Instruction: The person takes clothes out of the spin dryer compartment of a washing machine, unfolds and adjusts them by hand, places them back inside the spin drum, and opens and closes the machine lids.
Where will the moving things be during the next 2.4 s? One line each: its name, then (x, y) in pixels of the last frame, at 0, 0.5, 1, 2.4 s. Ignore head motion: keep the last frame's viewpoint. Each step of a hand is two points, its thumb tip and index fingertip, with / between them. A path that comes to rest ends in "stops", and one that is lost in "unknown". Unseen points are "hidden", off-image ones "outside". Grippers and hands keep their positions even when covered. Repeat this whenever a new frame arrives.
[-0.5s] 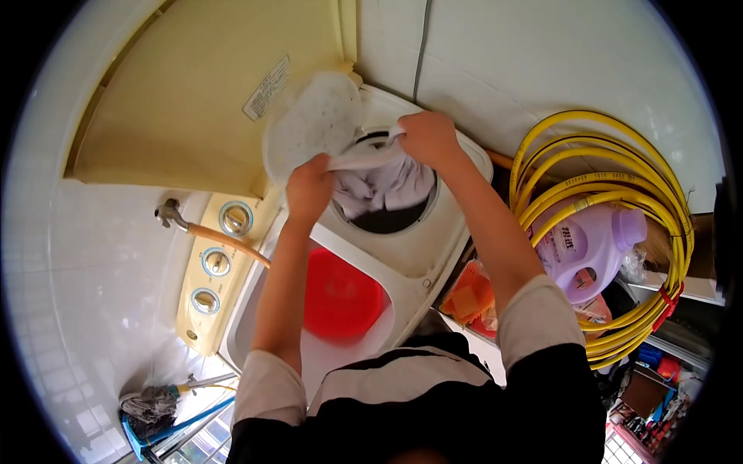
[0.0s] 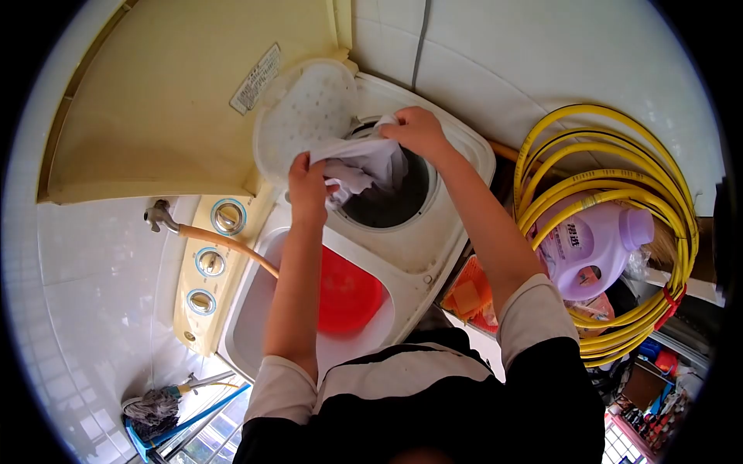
pale lavender-white garment: (363, 166) (381, 180) (385, 161) (386, 169)
left hand: (321, 154)/(325, 150) (370, 209)/(368, 192) (355, 157)/(346, 156) (350, 181)/(341, 173)
right hand: (384, 132)/(397, 136) (390, 141)/(386, 146) (395, 141)/(392, 125) (421, 156)/(404, 144)

